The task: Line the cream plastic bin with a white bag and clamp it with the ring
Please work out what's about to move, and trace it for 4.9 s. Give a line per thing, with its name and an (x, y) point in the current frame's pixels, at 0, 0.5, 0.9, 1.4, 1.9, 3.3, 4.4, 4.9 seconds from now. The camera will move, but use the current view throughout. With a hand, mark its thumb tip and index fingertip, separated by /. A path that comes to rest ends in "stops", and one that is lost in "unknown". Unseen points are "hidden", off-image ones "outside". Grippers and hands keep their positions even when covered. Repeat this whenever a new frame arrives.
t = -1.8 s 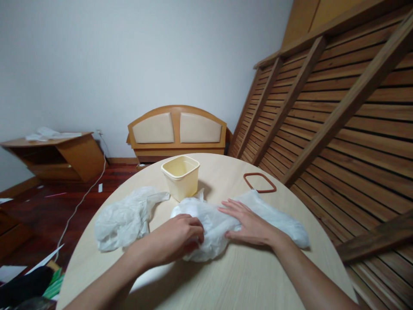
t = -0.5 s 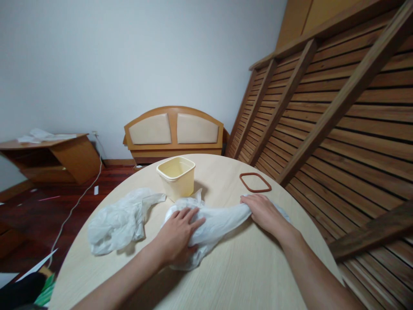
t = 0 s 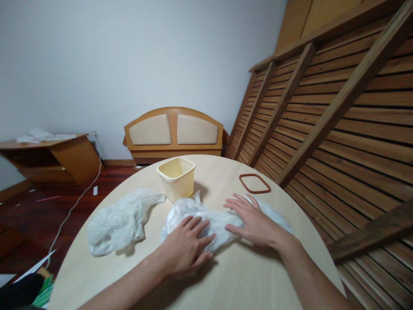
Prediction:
white plastic bag: (216, 226) (217, 236) (212, 234) (209, 231) (204, 231) (205, 224) (175, 217) (168, 244)
left hand: (212, 256)/(217, 237) (200, 247)/(210, 234) (199, 244)/(207, 222) (208, 255)/(205, 217) (191, 231)/(195, 230) (193, 230)/(198, 231) (211, 230)/(204, 238) (196, 202)/(193, 221)
right hand: (228, 226)/(224, 209) (227, 225)/(228, 231) (230, 215)/(230, 218) (214, 245)/(205, 218) (227, 236)/(222, 232) (234, 229)/(226, 201) (228, 223)/(222, 223) (232, 214)/(228, 206)

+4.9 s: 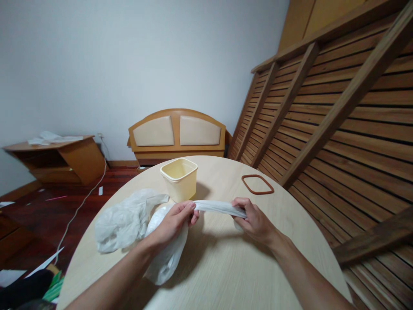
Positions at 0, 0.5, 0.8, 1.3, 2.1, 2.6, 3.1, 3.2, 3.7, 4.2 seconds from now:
white plastic bag: (171, 243) (176, 241) (182, 241) (183, 237) (185, 238) (184, 239) (184, 239) (184, 239) (187, 244) (190, 242)
left hand: (198, 202)/(196, 220) (195, 199)/(199, 194) (200, 215)/(203, 202) (204, 234)/(208, 221) (208, 229)/(208, 226) (207, 229)/(208, 223) (211, 225)/(212, 221) (212, 227)/(211, 221) (206, 214)/(205, 210) (202, 209)/(204, 214)
right hand: (234, 214)/(230, 207) (223, 221)/(211, 213) (222, 222)/(208, 220) (216, 231)/(209, 232) (223, 228)/(213, 217) (219, 221)/(215, 212) (220, 216)/(217, 219) (219, 218)/(215, 219) (212, 223)/(220, 206) (211, 225)/(208, 217)

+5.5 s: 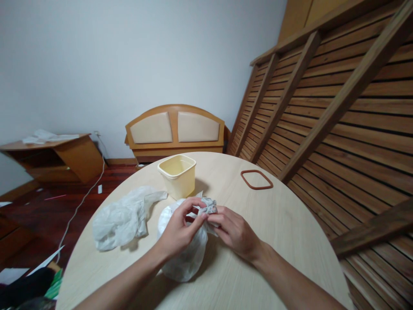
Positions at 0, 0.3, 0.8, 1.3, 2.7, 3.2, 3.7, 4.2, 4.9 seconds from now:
white plastic bag: (190, 243) (191, 244) (192, 237) (196, 235) (198, 244) (197, 241) stops
left hand: (208, 213)/(207, 209) (209, 216)/(207, 209) (198, 207)/(197, 205) (199, 207)/(198, 203) (209, 218)/(214, 219) (209, 214)/(207, 208) (209, 216)/(213, 222) (206, 220)/(209, 211) (209, 216)/(207, 211)
right hand: (214, 223)/(206, 222) (214, 227)/(213, 233) (221, 215)/(210, 209) (219, 216)/(214, 211) (219, 223)/(206, 223) (220, 224)/(206, 224) (219, 225)/(204, 225) (213, 222)/(212, 211) (214, 212)/(218, 213)

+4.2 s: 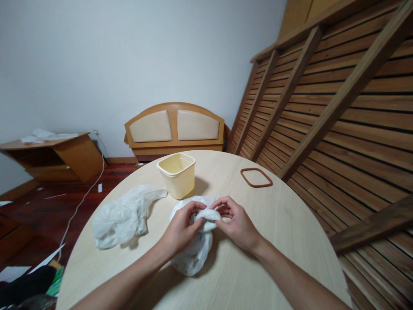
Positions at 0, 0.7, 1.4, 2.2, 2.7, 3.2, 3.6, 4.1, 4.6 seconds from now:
white plastic bag: (196, 239) (195, 237) (194, 235) (194, 234) (194, 235) (196, 234) (199, 230) (203, 226) (206, 227)
left hand: (205, 218)/(208, 209) (208, 214)/(207, 209) (207, 212)/(205, 205) (205, 211)/(201, 210) (207, 213)/(210, 207) (205, 212)/(205, 212) (211, 224)/(211, 212) (210, 233)/(211, 212) (212, 249)/(208, 204)
right hand: (213, 219)/(211, 209) (213, 210)/(218, 211) (211, 215)/(206, 213) (211, 220)/(205, 212) (209, 218)/(207, 215) (212, 210)/(213, 207) (217, 206)/(216, 205) (219, 210)/(219, 210) (214, 229)/(208, 204)

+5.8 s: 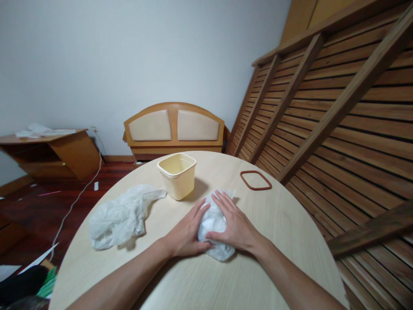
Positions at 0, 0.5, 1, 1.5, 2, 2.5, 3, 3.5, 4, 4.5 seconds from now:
white plastic bag: (215, 226) (213, 227) (236, 216) (279, 210) stops
white plastic bag: (121, 217) (121, 217) (121, 217) (121, 217) (121, 217) (113, 220) (125, 221) (173, 247) (197, 226) (197, 221)
left hand: (213, 248)/(211, 206) (213, 247)/(212, 207) (207, 224)/(206, 204) (203, 221)/(203, 210) (198, 221)/(197, 215) (148, 198)/(147, 194) (167, 209)/(169, 214) (201, 218)/(202, 222) (194, 203)/(193, 204) (185, 191)/(183, 190)
right hand: (207, 238)/(210, 196) (208, 235)/(208, 203) (228, 211)/(235, 195) (263, 200)/(272, 192) (257, 194)/(266, 189) (228, 203)/(226, 193) (219, 208)/(218, 199) (211, 215)/(207, 210) (221, 199)/(223, 195) (224, 196)/(224, 189)

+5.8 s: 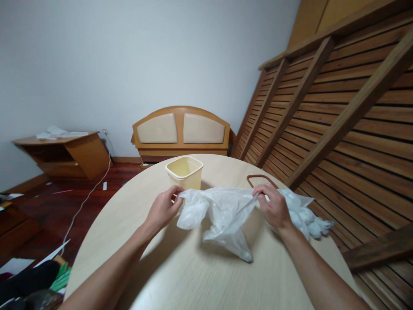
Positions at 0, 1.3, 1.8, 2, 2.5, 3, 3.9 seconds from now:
white plastic bag: (219, 215) (214, 215) (222, 200) (219, 203) (215, 205) (219, 200) (219, 220)
left hand: (182, 197)/(185, 196) (198, 230)/(185, 209) (173, 211)/(178, 188) (166, 208)/(171, 189) (175, 208)/(175, 194) (184, 232)/(190, 215) (201, 250)/(205, 210)
right hand: (259, 193)/(253, 197) (240, 217)/(233, 221) (263, 184)/(258, 180) (270, 179)/(265, 176) (245, 203)/(249, 198) (250, 191)/(250, 192) (217, 244)/(212, 201)

